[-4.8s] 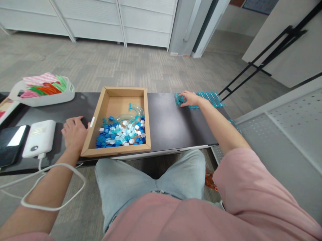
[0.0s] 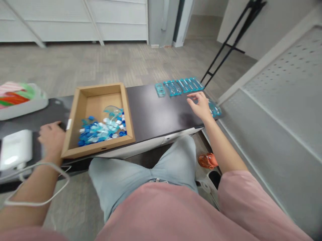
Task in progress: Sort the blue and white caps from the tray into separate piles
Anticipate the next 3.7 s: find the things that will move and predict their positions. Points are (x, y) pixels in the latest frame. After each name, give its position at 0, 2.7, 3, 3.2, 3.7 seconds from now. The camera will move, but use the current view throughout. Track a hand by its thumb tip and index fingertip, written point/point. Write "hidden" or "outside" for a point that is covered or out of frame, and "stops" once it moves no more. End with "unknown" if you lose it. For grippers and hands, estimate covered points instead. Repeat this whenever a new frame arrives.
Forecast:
curved clear teal tube: (114, 110) (205, 107) (203, 111) stops
right hand: (187, 100)/(185, 97) (199, 111)/(197, 109) (167, 116)/(165, 115) (133, 122)/(132, 120) (108, 123)/(108, 122)

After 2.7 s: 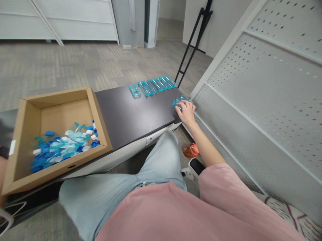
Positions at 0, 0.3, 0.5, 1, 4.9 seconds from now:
curved clear teal tube: hidden hidden hidden (62, 132) (171, 109)
right hand: (175, 107)/(174, 105) (145, 117)/(143, 116) (106, 129)/(106, 127) (76, 135)/(76, 134) (181, 106)/(182, 100)

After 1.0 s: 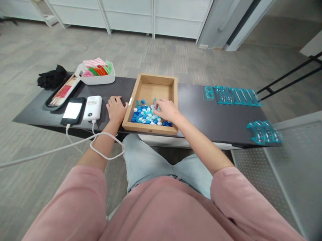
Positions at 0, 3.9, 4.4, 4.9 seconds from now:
curved clear teal tube: (155, 105) (250, 130) stops
right hand: (155, 110)/(154, 110) (255, 131)/(259, 125) (245, 130)/(254, 122) (234, 122)/(235, 115)

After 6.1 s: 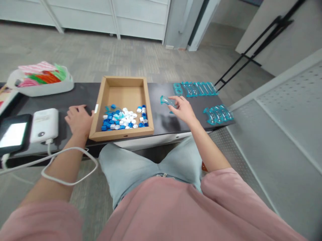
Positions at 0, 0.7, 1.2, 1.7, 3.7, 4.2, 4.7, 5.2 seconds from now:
curved clear teal tube: (169, 102) (202, 115) (206, 117) stops
curved clear teal tube: (113, 112) (113, 112) (113, 112) (114, 112) (198, 118) stops
right hand: (168, 106)/(167, 99) (200, 115)/(200, 116) (185, 112)/(185, 111) (118, 118)/(113, 111) (185, 127)/(185, 122) (161, 108)/(159, 113) (135, 117)/(134, 114) (130, 119)/(129, 118)

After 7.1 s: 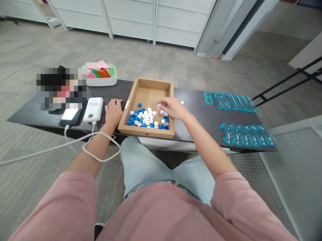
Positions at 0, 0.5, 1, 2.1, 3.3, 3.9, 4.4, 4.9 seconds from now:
white cap: (159, 106) (189, 104) (184, 101) (186, 98) stops
white cap: hidden hidden hidden (160, 112) (186, 101) stops
blue cap: hidden hidden hidden hidden (166, 110) (161, 111) (166, 110) (194, 122)
right hand: (160, 107)/(157, 106) (189, 103)/(188, 104) (179, 103)/(178, 99) (160, 113)/(158, 113) (183, 103)/(183, 98) (163, 112)/(159, 112) (165, 112)/(164, 109) (189, 124)/(189, 120)

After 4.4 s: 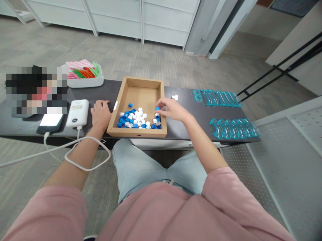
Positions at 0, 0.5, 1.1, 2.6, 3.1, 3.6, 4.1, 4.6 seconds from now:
blue cap: (157, 109) (185, 120) hidden (185, 120) stops
white cap: hidden hidden (149, 116) (179, 99) stops
white cap: hidden hidden hidden hidden (141, 112) (177, 102) stops
right hand: (156, 112)/(155, 109) (181, 122)/(180, 118) (152, 119)/(149, 119) (176, 99)/(177, 93) (145, 119)/(143, 119) (174, 104)/(174, 103) (177, 106)/(180, 103) (179, 104)/(179, 102)

